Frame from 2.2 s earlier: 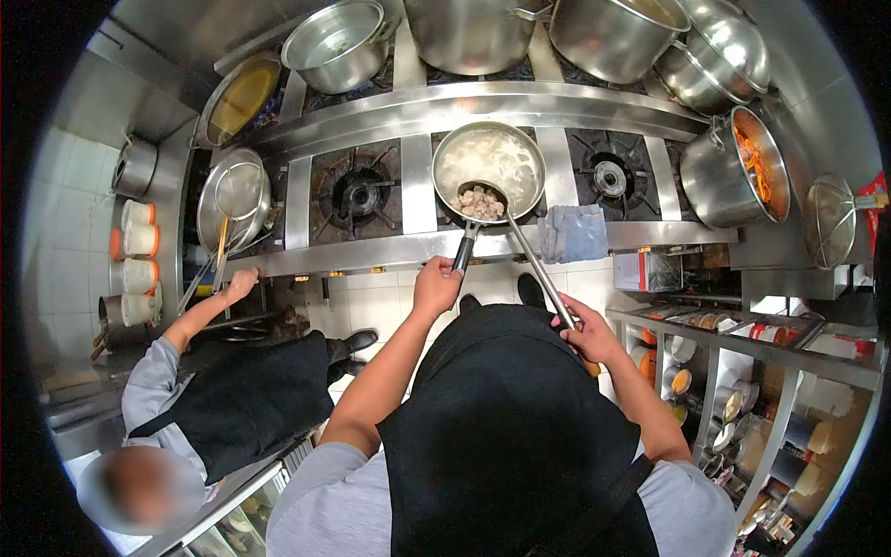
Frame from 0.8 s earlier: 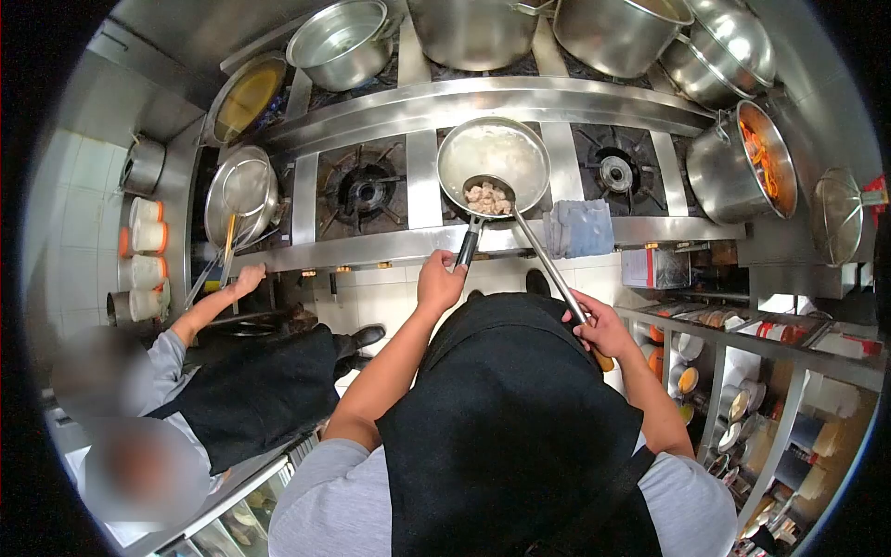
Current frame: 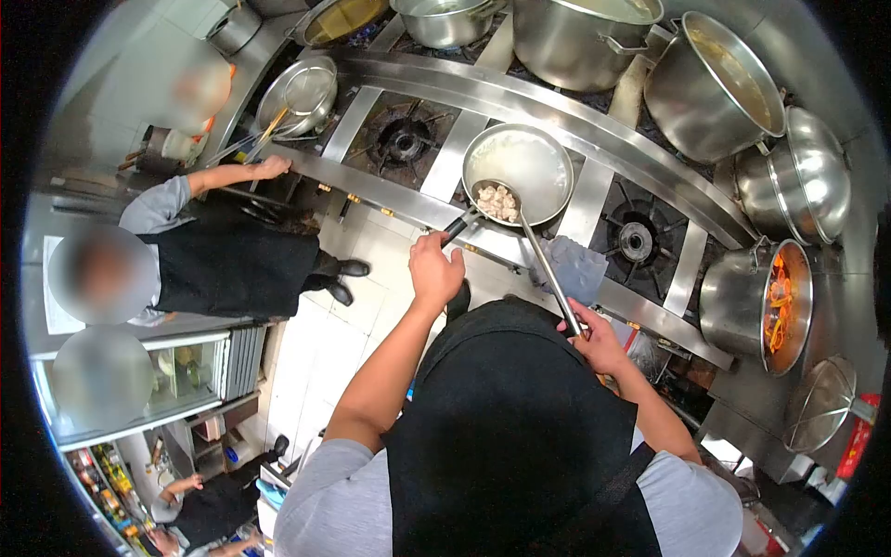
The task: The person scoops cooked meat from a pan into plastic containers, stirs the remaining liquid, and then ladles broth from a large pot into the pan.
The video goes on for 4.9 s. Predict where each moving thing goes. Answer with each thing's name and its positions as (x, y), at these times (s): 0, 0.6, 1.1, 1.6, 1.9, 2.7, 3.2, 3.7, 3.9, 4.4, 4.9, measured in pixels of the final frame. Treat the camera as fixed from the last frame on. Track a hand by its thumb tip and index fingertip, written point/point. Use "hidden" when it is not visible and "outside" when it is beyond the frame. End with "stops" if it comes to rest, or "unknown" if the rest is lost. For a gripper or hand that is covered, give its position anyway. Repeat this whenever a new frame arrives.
long steel ladle with wooden handle: (536, 248) (529, 239) (364, 484) outside outside outside outside outside (331, 545) (524, 294) (548, 201)
left hand: (455, 250)/(444, 236) (438, 291)/(422, 287) (353, 501)/(345, 493) outside outside outside outside outside (345, 532)/(341, 522) (424, 339)/(439, 320) (453, 231)/(453, 225)
right hand: (571, 341)/(566, 297) (600, 313)/(576, 274) (449, 489)/(420, 466) outside outside outside outside outside (398, 554)/(368, 537) (566, 370)/(557, 326) (560, 270)/(564, 234)

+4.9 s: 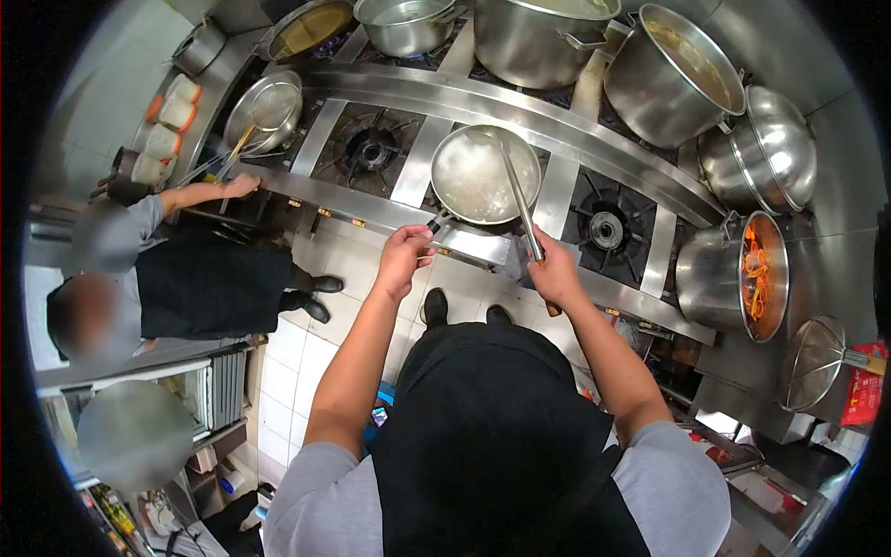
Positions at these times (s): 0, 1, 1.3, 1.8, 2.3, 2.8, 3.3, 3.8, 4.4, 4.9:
long steel ladle with wooden handle: (518, 195) (491, 242) (492, 248) (486, 252) (484, 255) (483, 255) (497, 245) (489, 261) outside outside
left hand: (427, 232)/(427, 227) (411, 230)/(413, 228) (411, 233)/(412, 230) (413, 230)/(412, 227) (413, 229)/(411, 224) (432, 203)/(425, 195) (427, 202)/(430, 188) (399, 376)/(378, 371) (411, 554)/outside outside
right hand: (536, 262)/(537, 226) (514, 308)/(512, 276) (514, 328)/(515, 288) (502, 347)/(507, 304) (501, 349)/(503, 308) (497, 352)/(502, 309) (527, 325)/(524, 288) (586, 310)/(551, 274) (450, 547)/(423, 541) outside

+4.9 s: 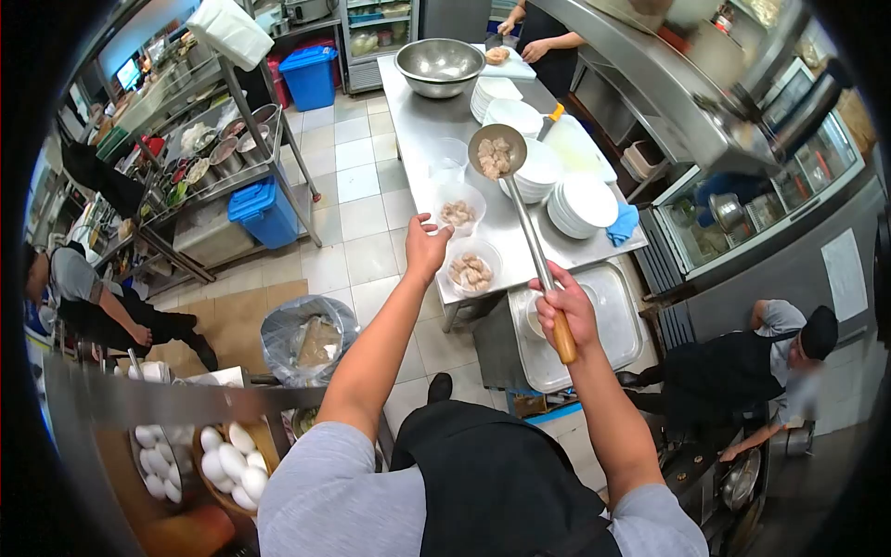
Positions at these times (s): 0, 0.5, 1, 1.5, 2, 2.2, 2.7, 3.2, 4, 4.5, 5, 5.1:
long steel ladle with wooden handle: (526, 226) (475, 181) (539, 201) (686, 474) outside outside outside outside outside outside outside outside
left hand: (450, 229)/(427, 217) (441, 205)/(420, 198) (509, 268)/(497, 256) (633, 458)/(638, 450) (647, 556)/(650, 551) outside/(656, 553) (670, 534)/(669, 532) (669, 535)/(667, 534) (670, 533)/(667, 531) (669, 529)/(667, 526) (659, 533)/(659, 531) (658, 534)/(659, 533)
right hand: (552, 294)/(546, 263) (476, 226)/(485, 203) (553, 272)/(548, 242) (648, 533)/(661, 505) outside outside outside outside outside outside outside outside

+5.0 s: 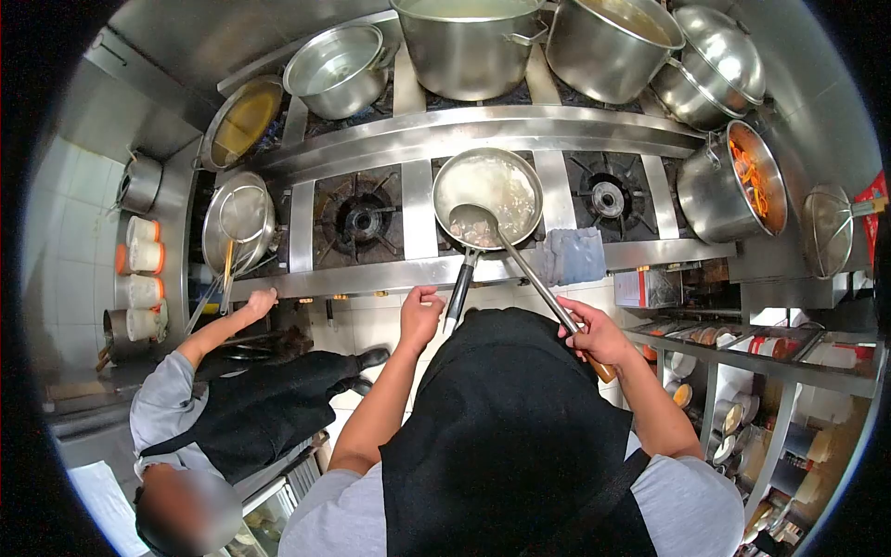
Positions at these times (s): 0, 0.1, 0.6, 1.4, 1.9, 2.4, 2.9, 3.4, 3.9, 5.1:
long steel ladle with wooden handle: (529, 274) (529, 277) (532, 288) (536, 281) (552, 258) (528, 344) (491, 490) outside outside outside
left hand: (442, 299)/(435, 291) (443, 297)/(435, 287) (450, 296)/(440, 285) (449, 296)/(438, 281) (459, 278)/(444, 270) (442, 415)/(427, 411) (514, 511)/(508, 510) outside outside outside
right hand: (571, 345)/(558, 300) (575, 353)/(561, 305) (578, 364)/(564, 321) (585, 361)/(571, 318) (619, 313)/(590, 276) (632, 333)/(583, 326) (578, 466)/(536, 462) outside outside outside

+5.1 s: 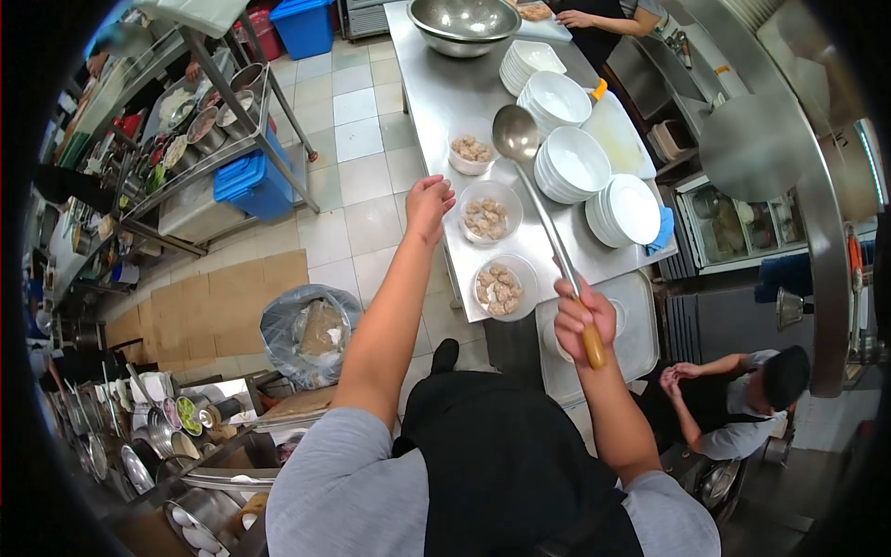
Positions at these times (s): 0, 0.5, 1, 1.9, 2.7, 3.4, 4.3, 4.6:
long steel ladle with wooden handle: (544, 220) (613, 326) (635, 434) outside outside outside stops
left hand: (446, 184)/(442, 180) (526, 256)/(522, 247) (578, 369)/(579, 361) (569, 293)/(557, 277) (628, 553)/(629, 552) (641, 543)/(640, 542) stops
right hand: (587, 294)/(559, 259) (626, 417)/(608, 374) (625, 502)/(621, 465) outside outside outside stops

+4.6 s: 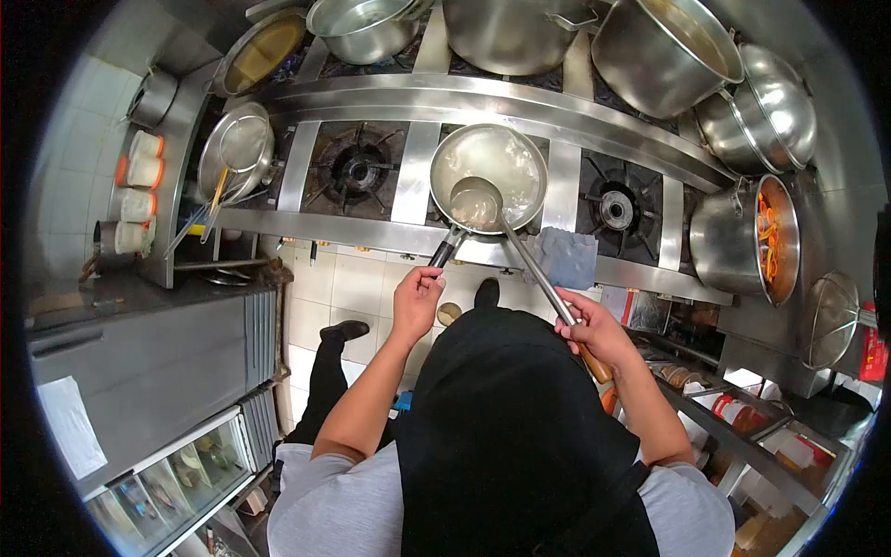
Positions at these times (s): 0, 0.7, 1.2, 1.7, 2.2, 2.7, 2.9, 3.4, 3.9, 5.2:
long steel ladle with wooden handle: (528, 259) (529, 270) (526, 267) (540, 267) (523, 342) (509, 521) outside outside outside outside
left hand: (443, 281)/(440, 273) (453, 286)/(450, 278) (452, 288)/(449, 279) (447, 319)/(441, 309) (489, 423)/(480, 418) (527, 501)/(519, 500) (531, 524)/(525, 523) outside outside outside
right hand: (565, 336)/(555, 291) (572, 355)/(563, 308) (575, 355)/(567, 308) (589, 327)/(574, 286) (642, 360)/(593, 330) (570, 495)/(535, 491) (549, 546)/(524, 540) outside outside outside

